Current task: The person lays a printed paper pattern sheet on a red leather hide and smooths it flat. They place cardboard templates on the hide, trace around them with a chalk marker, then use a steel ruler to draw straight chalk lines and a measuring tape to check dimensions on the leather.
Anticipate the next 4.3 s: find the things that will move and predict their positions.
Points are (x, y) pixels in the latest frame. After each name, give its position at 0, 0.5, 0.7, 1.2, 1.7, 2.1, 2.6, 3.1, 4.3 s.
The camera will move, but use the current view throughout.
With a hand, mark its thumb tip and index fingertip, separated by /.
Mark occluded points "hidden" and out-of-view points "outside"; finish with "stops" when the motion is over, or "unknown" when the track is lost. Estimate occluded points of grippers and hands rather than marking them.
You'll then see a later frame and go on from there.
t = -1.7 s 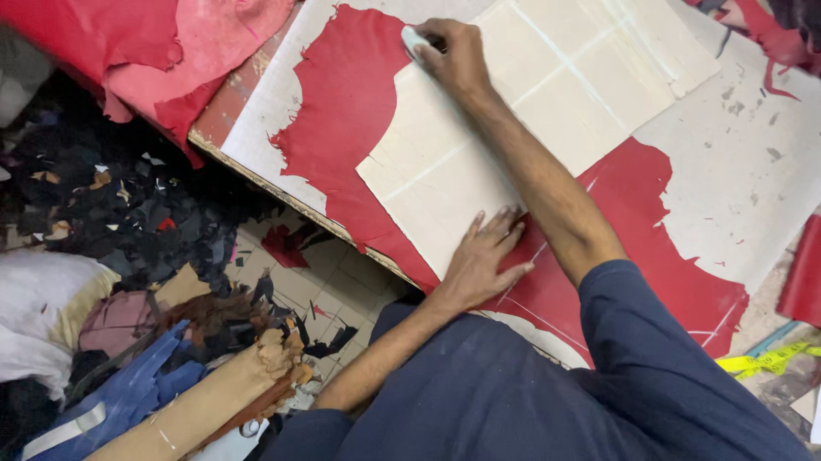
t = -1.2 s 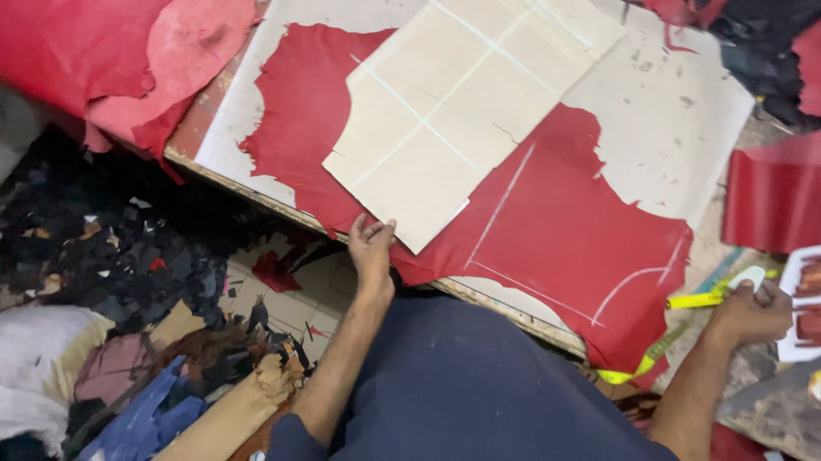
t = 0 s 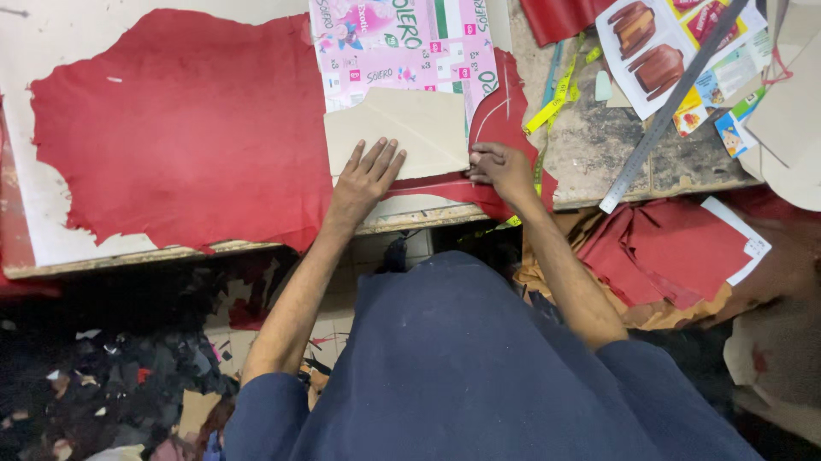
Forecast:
cardboard pattern template with pink printed back: (400, 58) (412, 55) (411, 59) (407, 79) (412, 88) (414, 84) (406, 68) (405, 42) (403, 40)
left hand: (384, 174)/(400, 152) (391, 185)/(407, 163) (391, 186)/(408, 162) (336, 189)/(316, 158) (344, 183)/(339, 170) (346, 185)/(341, 171) (348, 187)/(341, 173) (344, 188)/(341, 176) (345, 165)/(337, 139)
right hand: (476, 157)/(473, 149) (464, 179)/(478, 155) (460, 178)/(473, 154) (462, 179)/(474, 157) (469, 179)/(475, 157) (472, 179)/(478, 157) (473, 178)/(479, 157) (471, 181)/(478, 160) (470, 186)/(481, 160)

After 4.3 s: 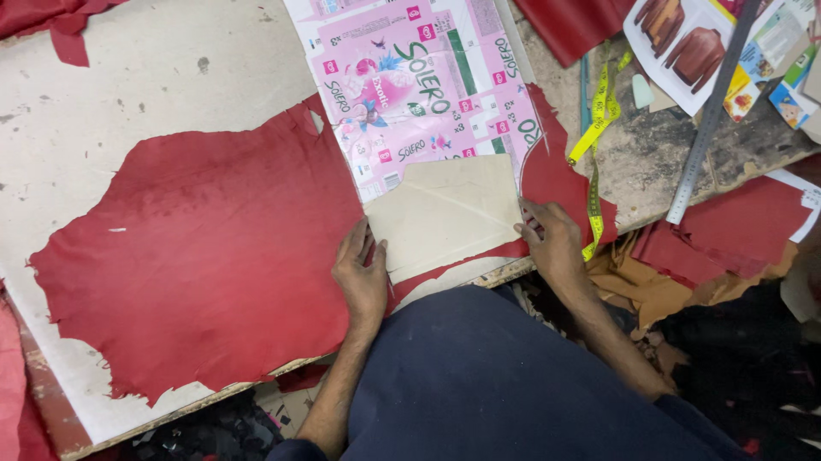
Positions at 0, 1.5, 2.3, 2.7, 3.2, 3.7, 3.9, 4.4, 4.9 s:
cardboard pattern template with pink printed back: (410, 96) (417, 84) (418, 78) (419, 82) (419, 97) (255, 177) (226, 203) (259, 196) (255, 174)
left hand: (380, 243)/(366, 218) (396, 241)/(399, 212) (406, 243)/(395, 209) (430, 243)/(396, 184) (444, 199)/(417, 130) (250, 259)/(233, 245) (272, 346)/(258, 335) (374, 420)/(374, 388) (164, 167)/(94, 155)
right hand: (517, 228)/(522, 199) (387, 112)/(390, 28) (338, 109)/(344, 50) (517, 245)/(543, 208) (493, 199)/(487, 177) (221, 313)/(177, 275) (295, 382)/(270, 347) (386, 337)/(399, 301) (366, 333)/(380, 305)

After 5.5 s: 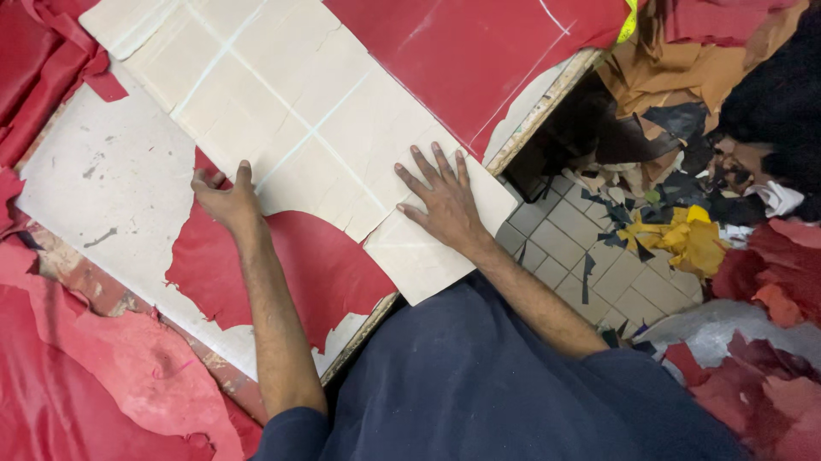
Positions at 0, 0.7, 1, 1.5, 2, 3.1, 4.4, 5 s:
left hand: (245, 164)/(201, 169) (257, 181)/(232, 172) (270, 195)/(246, 186) (267, 193)/(249, 189) (269, 192)/(252, 188) (272, 194)/(250, 193) (276, 199)/(256, 195) (277, 200)/(257, 179)
right hand: (399, 209)/(396, 168) (415, 213)/(410, 173) (423, 213)/(415, 177) (423, 209)/(414, 177) (426, 207)/(417, 176) (426, 209)/(415, 165) (436, 210)/(417, 167) (433, 212)/(411, 171)

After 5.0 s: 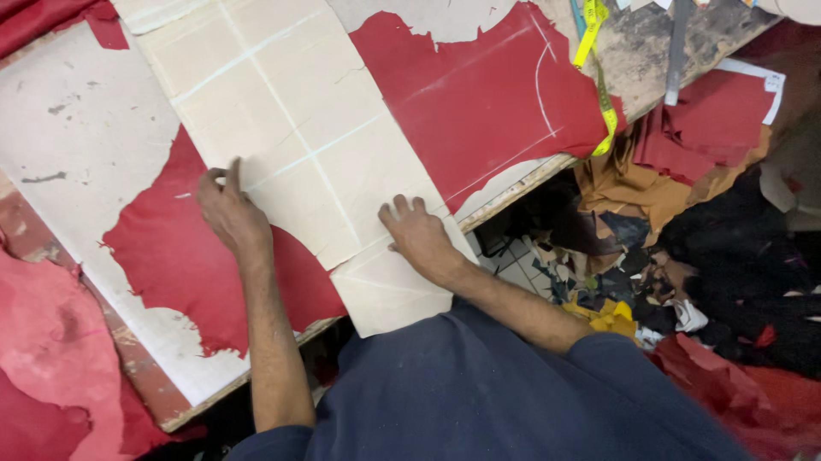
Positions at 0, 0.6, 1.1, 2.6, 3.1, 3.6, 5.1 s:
cardboard pattern template with pink printed back: (289, 122) (281, 130) (298, 136) (306, 158) stops
pale blue tailor's chalk: hidden outside outside (447, 241) (437, 245) (437, 238) (445, 222)
left hand: (248, 195)/(234, 169) (318, 190)/(251, 151) (324, 189)/(265, 140) (314, 196)/(255, 149) (339, 199)/(249, 146) (346, 194)/(252, 155) (329, 186)/(297, 175)
right hand: (394, 252)/(386, 210) (523, 147)/(520, 128) (612, 1)/outside (442, 245)/(433, 221) (436, 248)/(434, 235) (440, 238)/(437, 229) (435, 224)/(426, 182)

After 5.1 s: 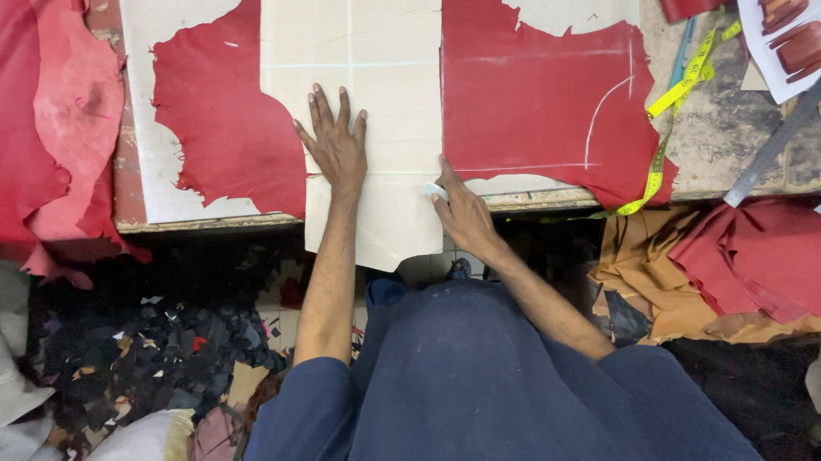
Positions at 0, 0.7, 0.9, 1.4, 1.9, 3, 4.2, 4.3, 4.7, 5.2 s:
cardboard pattern template with pink printed back: (355, 70) (355, 71) (353, 72) (354, 72) (356, 68) (396, 98) (417, 109) (423, 108) (405, 83) (395, 81)
pale blue tailor's chalk: (436, 191) (440, 169) (437, 168) (438, 168) (438, 192) (327, 179) (336, 171) (337, 170) (325, 179) (285, 96)
left hand: (364, 114)/(342, 89) (364, 113)/(341, 89) (365, 113)/(341, 89) (374, 114)/(342, 89) (376, 112)/(342, 84) (346, 80)/(380, 77) (398, 87)/(405, 75) (398, 84)/(404, 74) (372, 91)/(385, 71) (353, 71)/(351, 38)
right hand: (433, 195)/(446, 154) (437, 170)/(438, 163) (437, 172)/(448, 139) (436, 170)/(448, 136) (438, 198)/(442, 184) (326, 183)/(332, 169) (356, 158)/(359, 161) (337, 175)/(343, 165) (323, 185)/(331, 169) (286, 94)/(288, 77)

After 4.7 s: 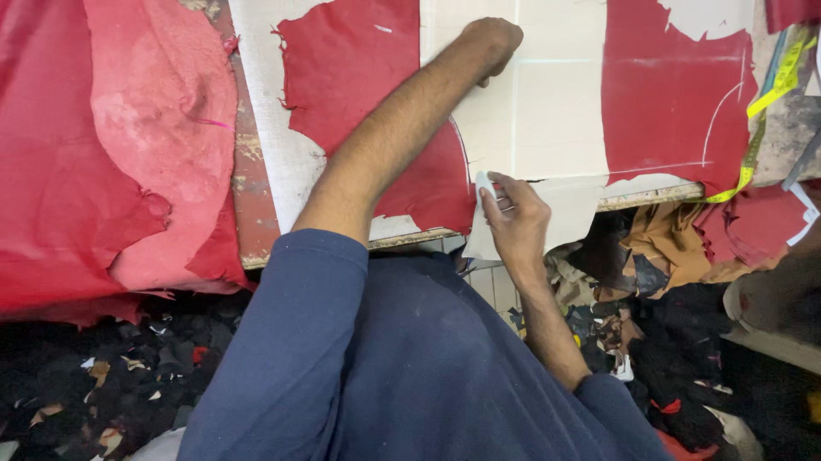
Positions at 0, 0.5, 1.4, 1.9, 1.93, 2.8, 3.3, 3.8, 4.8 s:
cardboard pattern template with pink printed back: (520, 70) (516, 69) (512, 66) (506, 63) (508, 64) (508, 58) (500, 66) (494, 64) (492, 48)
pale blue tailor's chalk: (485, 186) (426, 90) (460, 197) (523, 263) (524, 264) (509, 186) (491, 191) (471, 180) hidden
left hand: (479, 77)/(493, 54) (462, 53)/(469, 16) (454, 30)/(464, 14) (529, 187)/(546, 175) (529, 186)/(544, 176) (494, 52)/(495, 46) (456, 163)/(507, 162) (461, 161)/(533, 149) (524, 159)/(561, 132)
right hand: (484, 193)/(491, 176) (427, 87)/(432, 67) (468, 209)/(475, 184) (528, 266)/(528, 260) (530, 268)/(530, 261) (514, 187)/(528, 173) (507, 197)/(503, 184) (481, 195)/(474, 184) (558, 186)/(554, 176)

